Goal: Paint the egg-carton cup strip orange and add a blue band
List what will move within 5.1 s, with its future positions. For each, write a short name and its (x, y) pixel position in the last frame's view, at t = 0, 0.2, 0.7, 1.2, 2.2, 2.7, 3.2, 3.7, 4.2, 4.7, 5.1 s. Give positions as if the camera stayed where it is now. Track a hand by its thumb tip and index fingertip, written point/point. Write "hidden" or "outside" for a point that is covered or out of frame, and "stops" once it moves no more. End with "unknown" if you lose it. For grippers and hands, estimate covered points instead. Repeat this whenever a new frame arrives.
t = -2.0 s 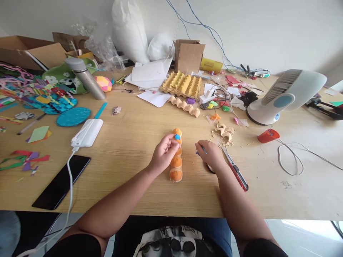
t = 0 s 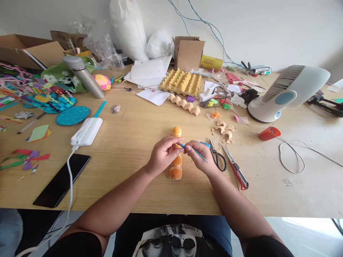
orange egg-carton cup strip: (176, 154) (176, 154) (176, 154) (176, 154) (176, 154) (176, 152) (183, 141) (184, 137) (180, 132) stops
blue clay band: (182, 146) (181, 146) (182, 149) (182, 148) (182, 149) (183, 151) (189, 141) (192, 139) (183, 148) stops
thin blue sculpting tool: (200, 155) (200, 154) (199, 152) (201, 153) (200, 153) (200, 150) (204, 145) (210, 146) (201, 161) (199, 162) (197, 164)
left hand: (183, 148)/(184, 142) (184, 148)/(185, 146) (181, 148)/(184, 148) (182, 149)/(185, 147) (183, 151)/(183, 148) (173, 140)/(169, 148) (175, 136)/(173, 141) (182, 152)/(178, 137) (182, 150)/(176, 134) stops
right hand: (185, 146)/(184, 154) (185, 146)/(183, 153) (183, 147)/(184, 153) (184, 149)/(183, 152) (184, 149)/(182, 152) (186, 148)/(186, 153) (193, 139)/(191, 145) (197, 137)/(194, 145) (185, 149)/(184, 150) stops

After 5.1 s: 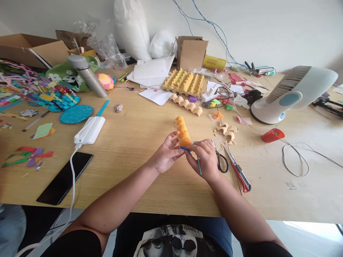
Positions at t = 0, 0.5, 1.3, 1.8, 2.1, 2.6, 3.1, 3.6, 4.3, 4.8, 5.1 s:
thin blue sculpting tool: (199, 165) (198, 165) (201, 158) (204, 152) (204, 148) (201, 148) (201, 148) hidden hidden hidden hidden
left hand: (183, 149)/(179, 133) (184, 148)/(178, 133) (180, 145)/(176, 132) (180, 144)/(175, 132) (179, 144)/(175, 132) (181, 145)/(175, 131) (180, 145)/(176, 130) (180, 146)/(177, 130) (179, 145)/(175, 127) (180, 145)/(173, 128) (180, 144)/(172, 127)
right hand: (187, 150)/(185, 149) (187, 150)/(185, 149) (188, 148)/(188, 149) (187, 146)/(190, 146) (188, 146)/(193, 144) (191, 145)/(190, 147) (193, 146)/(192, 147) (193, 146)/(192, 149) stops

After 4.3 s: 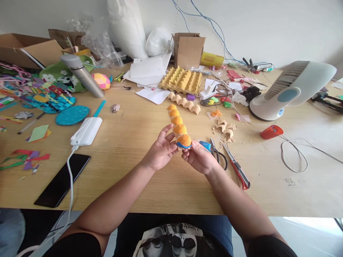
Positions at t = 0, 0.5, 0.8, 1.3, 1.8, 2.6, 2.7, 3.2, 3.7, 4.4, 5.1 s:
left hand: (177, 144)/(173, 126) (178, 144)/(171, 126) (177, 143)/(170, 126) (174, 138)/(175, 135) (181, 143)/(181, 146) (182, 145)/(181, 146) (182, 145)/(181, 146) (185, 147)/(184, 147) (186, 148)/(183, 150) (182, 145)/(184, 145) (180, 141)/(182, 145)
right hand: (192, 144)/(189, 147) (191, 144)/(187, 147) (190, 145)/(187, 148) (193, 143)/(190, 145) (191, 141)/(188, 145) (189, 143)/(190, 147) (189, 143)/(189, 146) (185, 146)/(186, 144) (186, 146)/(186, 145) (188, 144)/(189, 147) (187, 143)/(185, 147)

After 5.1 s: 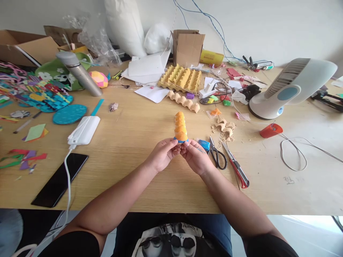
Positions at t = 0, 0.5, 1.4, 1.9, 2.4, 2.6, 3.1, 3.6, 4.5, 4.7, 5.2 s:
left hand: (179, 140)/(181, 144) (182, 144)/(182, 147) (181, 142)/(178, 148) (180, 141)/(177, 146) (181, 142)/(179, 145) (180, 141)/(178, 144) (180, 142)/(178, 144) (171, 137)/(176, 140) (172, 137)/(174, 141) (173, 137)/(176, 141) (174, 138)/(176, 142)

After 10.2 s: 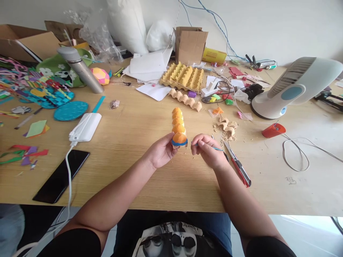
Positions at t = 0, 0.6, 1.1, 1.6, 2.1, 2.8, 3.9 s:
blue clay band: (180, 143) (181, 146) (180, 148) stops
thin blue sculpting tool: (214, 148) (202, 142) (201, 144) stops
left hand: (174, 133)/(179, 134) (175, 135)/(181, 136) (176, 136)/(183, 137) (176, 136)/(183, 137) (175, 135)/(182, 136) (178, 137)/(185, 137) (175, 137)/(182, 134)
right hand: (196, 140)/(195, 143) (192, 144)/(196, 145) (187, 147)/(192, 146) (186, 148)/(191, 148) stops

